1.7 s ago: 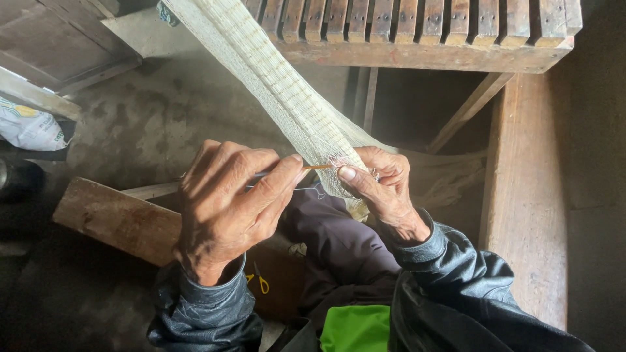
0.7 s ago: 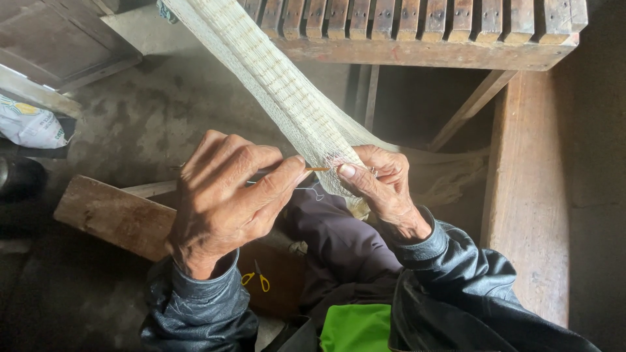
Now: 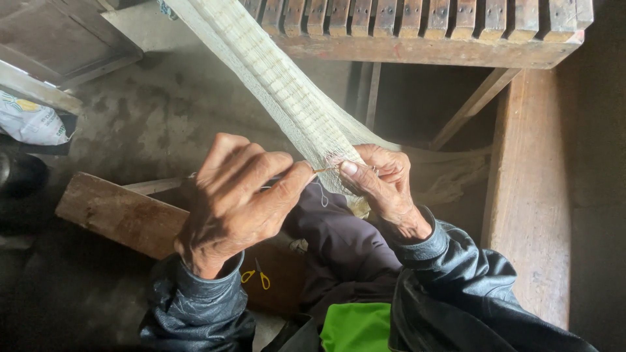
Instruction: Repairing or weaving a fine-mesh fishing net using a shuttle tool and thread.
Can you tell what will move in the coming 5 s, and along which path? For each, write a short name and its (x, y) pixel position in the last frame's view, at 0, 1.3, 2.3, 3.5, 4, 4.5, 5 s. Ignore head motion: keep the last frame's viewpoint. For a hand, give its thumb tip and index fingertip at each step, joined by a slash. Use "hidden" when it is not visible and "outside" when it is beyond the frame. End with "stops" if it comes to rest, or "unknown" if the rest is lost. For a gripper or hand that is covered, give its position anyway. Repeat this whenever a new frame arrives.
white fine-mesh fishing net: (286, 98) (286, 99) (291, 95) (291, 119) (271, 100) (272, 105) (275, 98)
orange netting shuttle with white thread: (313, 171) (310, 182) (285, 230) (297, 237) (247, 252) (238, 236) (274, 236)
left hand: (307, 163)/(309, 166) (297, 180)/(302, 175) (323, 205)/(330, 197) (294, 276)/(332, 194) (287, 213)/(299, 201) (224, 213)/(244, 216) (313, 207)/(313, 200)
right hand: (346, 164)/(333, 162) (346, 162)/(340, 168) (338, 155)/(339, 149) (336, 176)/(326, 169) (325, 173)/(322, 170) (335, 180)/(326, 179) (342, 172)/(331, 166)

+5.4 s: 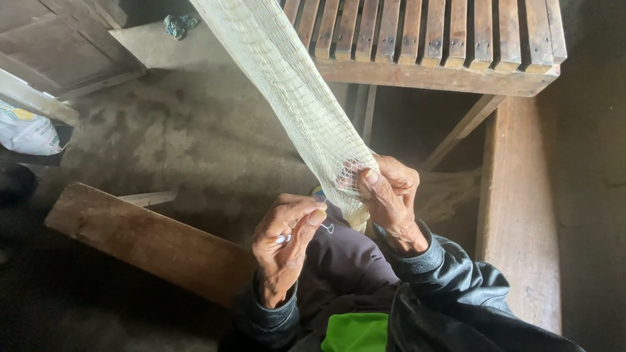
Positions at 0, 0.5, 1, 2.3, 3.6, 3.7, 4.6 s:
white fine-mesh fishing net: (298, 103) (305, 96) (315, 99) (287, 97) (310, 95) (310, 94) (311, 100)
orange netting shuttle with white thread: (282, 239) (290, 234) (290, 222) (270, 203) (268, 211) (269, 210) (276, 209)
left hand: (319, 215)/(319, 208) (327, 215)/(328, 202) (317, 199)/(327, 194) (309, 187)/(304, 193) (310, 192)/(308, 191) (307, 191)/(307, 191) (321, 190)/(319, 188)
right hand: (369, 174)/(357, 174) (385, 170)/(373, 169) (392, 163)/(378, 159) (365, 170)/(361, 162) (398, 168)/(405, 157) (398, 166)/(406, 155) (393, 171)/(397, 164)

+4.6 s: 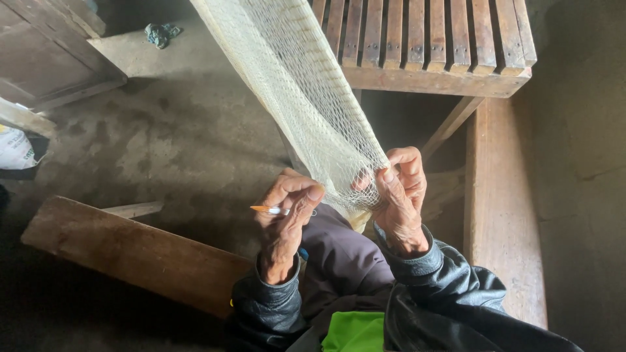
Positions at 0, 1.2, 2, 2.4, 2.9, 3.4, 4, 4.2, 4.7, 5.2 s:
white fine-mesh fishing net: (306, 103) (302, 100) (292, 109) (294, 113) (296, 116) (301, 115) (302, 114) (300, 115) (305, 115) (315, 108)
orange netting shuttle with white thread: (275, 210) hidden (303, 211) (298, 204) (294, 201) (299, 196) (315, 204) (313, 203) (310, 209) (329, 201)
left hand: (318, 189)/(317, 188) (298, 212)/(308, 211) (342, 192)/(337, 183) (341, 186)/(336, 185) (334, 188)/(333, 190) (341, 186)/(339, 185) (360, 189)/(354, 181) (361, 188)/(354, 186) (357, 191)/(348, 190) (375, 187)/(367, 186)
right hand: (387, 168)/(390, 162) (389, 172)/(388, 168) (369, 183)/(372, 178) (369, 179)/(369, 175) (383, 181)/(384, 177) (368, 181)/(365, 173) (372, 182)/(367, 169) (368, 184)/(363, 174) (385, 172)/(380, 167) (389, 170)/(389, 169)

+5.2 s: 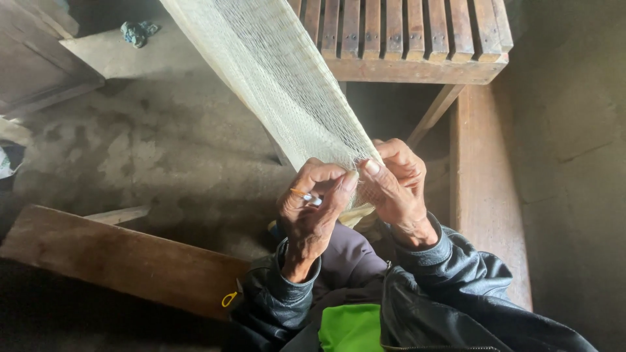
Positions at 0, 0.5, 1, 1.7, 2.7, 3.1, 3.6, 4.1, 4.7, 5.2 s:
white fine-mesh fishing net: (289, 103) (300, 85) (291, 81) (288, 77) (280, 88) (277, 87) stops
orange netting shuttle with white thread: (308, 197) (267, 229) (131, 296) (170, 307) (314, 177) (317, 164) stops
left hand: (354, 181)/(345, 180) (264, 224)/(281, 217) (105, 313)/(138, 290) (87, 306)/(97, 339) (307, 186)/(303, 174) (307, 170)/(311, 160) (314, 175)/(320, 164) (312, 178)/(316, 167) stops
right hand: (368, 163)/(368, 162) (383, 151)/(379, 148) (377, 154)/(372, 153) (376, 151)/(371, 153) (358, 159)/(353, 165) (358, 164)/(351, 167) (349, 160)/(342, 164) (346, 161)/(338, 165) stops

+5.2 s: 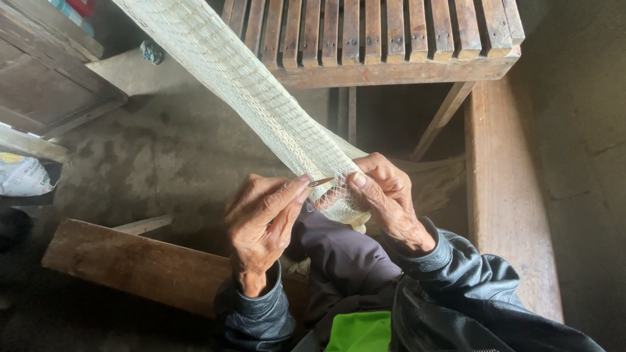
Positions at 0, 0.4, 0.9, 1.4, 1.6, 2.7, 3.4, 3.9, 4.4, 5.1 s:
white fine-mesh fishing net: (266, 103) (268, 103) (265, 102) (264, 103) (261, 103) (259, 105) (259, 109) (265, 110) (267, 109) (262, 116)
orange netting shuttle with white thread: (311, 184) (311, 183) (313, 187) (312, 188) (310, 188) (299, 197) (306, 193) (308, 190) (299, 191) (251, 219)
left hand: (304, 192)/(308, 181) (304, 192)/(308, 180) (305, 193)/(309, 182) (306, 194)/(310, 183) (306, 194)/(307, 182) (296, 206)/(296, 191) (303, 199)/(299, 188) (303, 196)/(305, 186) (298, 198)/(299, 181) (286, 205)/(282, 199)
right hand: (338, 179)/(330, 179) (344, 179)/(335, 180) (345, 178)/(337, 179) (340, 179)/(329, 183) (347, 175)/(336, 179) (346, 177)/(337, 181) (351, 183)/(343, 187) (344, 181)/(334, 183) (350, 176)/(340, 181) (347, 183)/(337, 186)

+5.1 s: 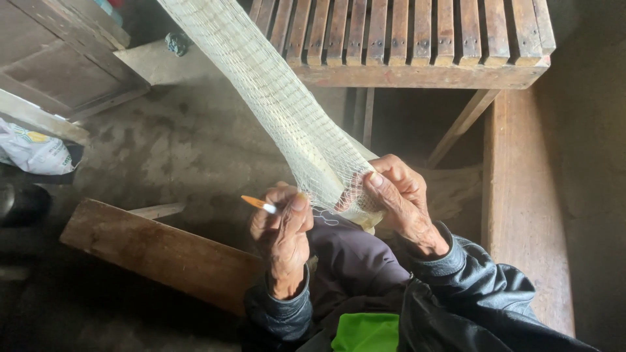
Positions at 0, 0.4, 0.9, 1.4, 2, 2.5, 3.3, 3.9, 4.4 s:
white fine-mesh fishing net: (289, 108) (288, 118) (296, 127) (308, 127) (314, 129) (320, 135) (327, 141) (328, 136) (331, 134)
orange netting shuttle with white thread: (269, 207) (272, 228) (284, 228) (274, 226) (276, 226) (275, 225) (285, 228) (289, 220) (291, 219)
left hand: (304, 197)/(300, 191) (303, 202)/(299, 196) (308, 201)/(306, 199) (304, 198)/(300, 195) (310, 199)/(304, 197) (311, 201)/(308, 200) (326, 199)/(322, 198) (321, 195)/(318, 193) (326, 193)/(322, 191)
right hand: (367, 178)/(356, 181) (373, 183)/(373, 180) (370, 169)/(363, 160) (386, 163)/(400, 153) (387, 165)/(405, 152) (384, 173)/(403, 162) (378, 186)/(390, 177) (372, 190)/(381, 186) (373, 193)/(382, 188)

